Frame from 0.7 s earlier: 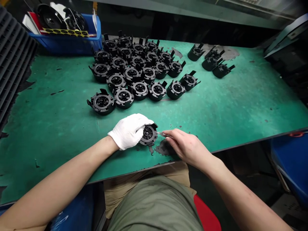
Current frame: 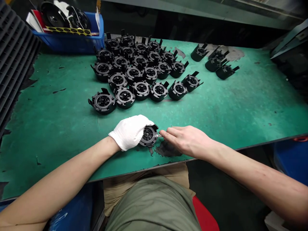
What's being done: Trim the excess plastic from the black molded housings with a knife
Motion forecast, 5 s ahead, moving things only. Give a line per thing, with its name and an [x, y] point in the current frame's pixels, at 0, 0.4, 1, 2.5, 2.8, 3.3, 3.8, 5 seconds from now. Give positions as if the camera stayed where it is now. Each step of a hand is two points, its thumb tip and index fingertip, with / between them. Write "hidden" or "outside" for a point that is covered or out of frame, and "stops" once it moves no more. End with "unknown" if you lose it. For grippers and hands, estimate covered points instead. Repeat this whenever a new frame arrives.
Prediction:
small metal knife: [159, 135] [166, 129] [186, 131] [176, 142] [162, 139] [171, 136] [168, 139] [168, 139]
black molded housing: [148, 135] [148, 132] [149, 133] [148, 135] [147, 136] [154, 135] [158, 137] [159, 137]
left hand: [144, 129]/[153, 124] [142, 126]/[151, 121] [146, 123]/[152, 120] [141, 127]/[146, 120] [154, 145]/[143, 122] [161, 149]/[152, 119] [165, 153]/[157, 122] [165, 150]/[158, 124]
right hand: [171, 136]/[162, 135] [171, 135]/[164, 129] [179, 134]/[174, 124] [177, 145]/[169, 140] [168, 145]/[162, 136] [176, 140]/[171, 135] [175, 141]/[174, 139] [175, 140]/[175, 139]

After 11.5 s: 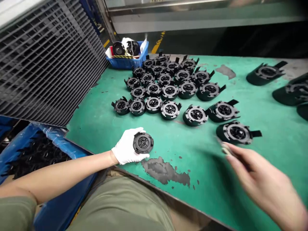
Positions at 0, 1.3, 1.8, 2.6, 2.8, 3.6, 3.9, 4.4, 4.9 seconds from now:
small metal knife: hidden [154, 157] [158, 152] [149, 149] [147, 149] stops
black molded housing: [143, 143] [139, 140] [132, 139] [134, 144] stops
left hand: [148, 157]/[143, 130] [132, 150]/[146, 130] [126, 151]/[142, 128] [128, 158]/[141, 144] [128, 157]/[140, 145] [130, 154]/[141, 145] [129, 155]/[141, 145] [130, 154]/[138, 146] [130, 153]/[139, 146]

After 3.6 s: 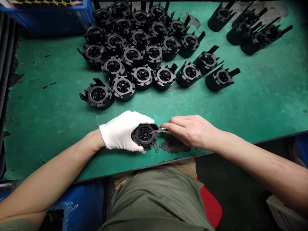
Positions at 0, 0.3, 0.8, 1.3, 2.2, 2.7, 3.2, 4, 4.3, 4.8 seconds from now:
left hand: [146, 148]/[153, 131] [147, 149]/[154, 131] [147, 148]/[151, 135] [146, 147]/[153, 134] [146, 158]/[150, 126] [146, 156]/[152, 129] [147, 154]/[157, 126] stops
right hand: [169, 131]/[164, 127] [168, 132]/[164, 128] [170, 129]/[165, 127] [169, 132]/[166, 128] [174, 141]/[168, 135] [175, 134]/[167, 129] [175, 125]/[163, 125] [186, 139]/[169, 131] [185, 141]/[169, 131] [181, 137]/[168, 132]

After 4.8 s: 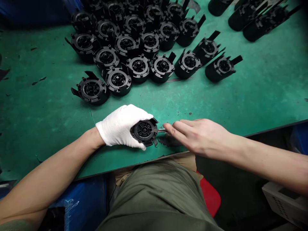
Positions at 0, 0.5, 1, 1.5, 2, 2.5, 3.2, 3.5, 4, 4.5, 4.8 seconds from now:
small metal knife: [161, 130] [165, 131] [160, 133] [161, 128] [168, 131] [160, 128] [160, 129] [161, 132] [163, 126] [164, 132] [165, 133]
black molded housing: [144, 131] [147, 126] [147, 127] [147, 127] [147, 127] [146, 128] [147, 128] [147, 128] [145, 123] [149, 127] [150, 127]
left hand: [147, 150]/[155, 121] [149, 146]/[148, 120] [149, 146]/[154, 111] [149, 144]/[155, 112] [148, 143]/[155, 113] [147, 140]/[155, 114] [148, 139]/[156, 115] [148, 139]/[156, 115] [149, 136]/[151, 109] [151, 144]/[150, 112] [153, 144]/[142, 122]
right hand: [181, 131]/[167, 126] [173, 136]/[168, 125] [174, 138]/[165, 129] [176, 134]/[167, 125] [174, 137]/[168, 126] [178, 137]/[165, 125] [180, 138]/[166, 126] [178, 140]/[165, 128] [175, 130]/[166, 123] [169, 138]/[164, 128] [172, 139]/[167, 126]

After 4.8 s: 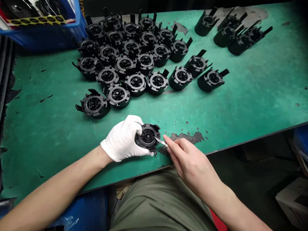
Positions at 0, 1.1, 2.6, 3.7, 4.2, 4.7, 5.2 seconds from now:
small metal knife: [162, 142] [160, 138] stops
left hand: [152, 154]/[140, 133] [152, 150]/[141, 136] [157, 157]/[150, 133] [154, 157]/[151, 129] [155, 156]/[150, 130] stops
right hand: [170, 149]/[164, 135] [171, 145]/[165, 138] [175, 146]/[166, 131] [179, 145]/[165, 132] [179, 139]/[166, 132] [179, 141]/[167, 135] [177, 139]/[168, 136]

